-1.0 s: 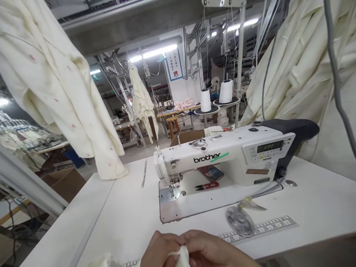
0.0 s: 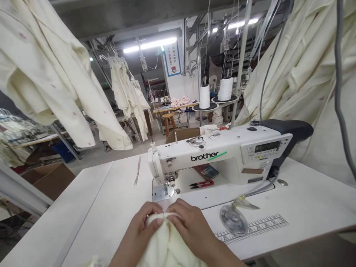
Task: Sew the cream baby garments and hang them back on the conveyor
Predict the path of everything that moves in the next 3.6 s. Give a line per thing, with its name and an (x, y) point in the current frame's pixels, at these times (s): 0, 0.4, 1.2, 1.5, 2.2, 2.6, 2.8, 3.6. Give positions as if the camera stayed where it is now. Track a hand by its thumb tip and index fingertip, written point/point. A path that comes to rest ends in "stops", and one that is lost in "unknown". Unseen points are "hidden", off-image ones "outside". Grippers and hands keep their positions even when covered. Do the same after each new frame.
cream baby garment with pink prints: (166, 245) (170, 234) (169, 224) (169, 223) (170, 227) (170, 229) (170, 226) (171, 219)
left hand: (162, 216)/(162, 218) (165, 196)/(165, 199) (161, 190)/(163, 191) (161, 191)/(164, 190) (161, 189)/(164, 189) (161, 187)/(163, 185) (161, 187)/(163, 185) (161, 189)/(163, 190)
right hand: (173, 214)/(167, 217) (172, 196)/(173, 197) (175, 189)/(174, 192) (176, 189)/(174, 192) (175, 186)/(173, 190) (174, 185)/(173, 190) (174, 185)/(173, 189) (176, 182)/(175, 181)

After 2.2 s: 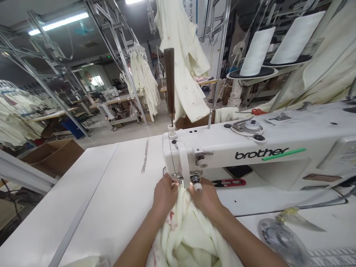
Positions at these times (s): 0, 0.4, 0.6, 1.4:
cream baby garment with pink prints: (186, 234) (186, 236) (186, 233) (188, 223)
right hand: (193, 182)/(189, 186) (191, 181)/(189, 186) (191, 181)/(190, 185) (196, 179)/(192, 176)

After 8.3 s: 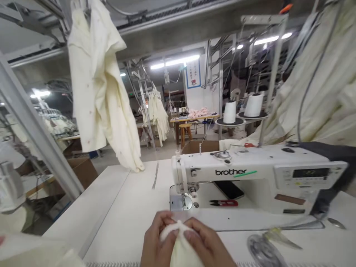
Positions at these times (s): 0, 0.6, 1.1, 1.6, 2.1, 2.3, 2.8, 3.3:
cream baby garment with pink prints: (182, 248) (183, 244) (188, 250) (187, 247) (189, 246) (189, 250) (188, 251) (189, 245)
left hand: (176, 228)/(175, 216) (181, 207)/(182, 211) (180, 203)/(182, 204) (180, 201)/(181, 203) (179, 200)/(181, 202) (179, 199)/(181, 200) stops
right hand: (184, 231)/(182, 240) (188, 207)/(192, 215) (193, 204)/(193, 207) (193, 203)/(193, 206) (194, 202)/(194, 205) (193, 200)/(193, 204) (192, 200)/(193, 203) (195, 196)/(194, 197)

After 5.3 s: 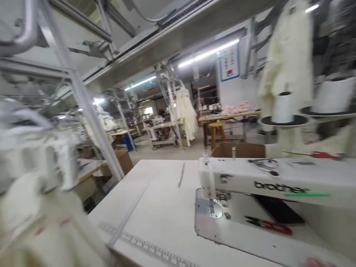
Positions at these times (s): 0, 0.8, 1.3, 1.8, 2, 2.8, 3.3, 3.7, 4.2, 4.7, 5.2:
cream baby garment with pink prints: hidden outside outside outside (150, 250) (207, 266) outside outside outside (212, 263) (213, 263)

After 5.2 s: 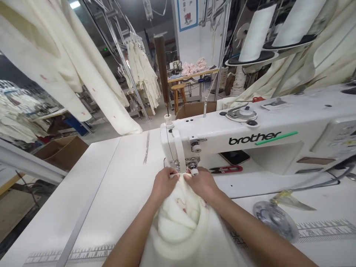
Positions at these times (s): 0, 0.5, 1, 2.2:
cream baby garment with pink prints: (185, 222) (184, 216) (184, 210) (186, 216)
left hand: (177, 175)/(178, 176) (175, 174)/(177, 175) (175, 173)/(177, 173) (175, 170)/(175, 168)
right hand: (189, 175)/(187, 177) (192, 175)/(189, 177) (193, 174)/(190, 177) (189, 170)/(189, 170)

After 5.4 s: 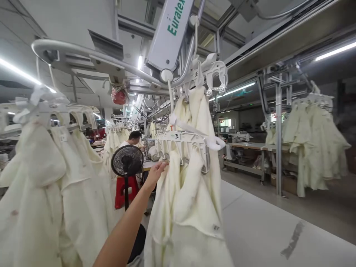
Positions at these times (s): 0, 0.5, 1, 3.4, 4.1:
cream baby garment with pink prints: (170, 211) (152, 217) (221, 214) hidden hidden
left hand: (166, 164)/(171, 166) (160, 160)/(155, 159) (286, 67)/(264, 48) unknown

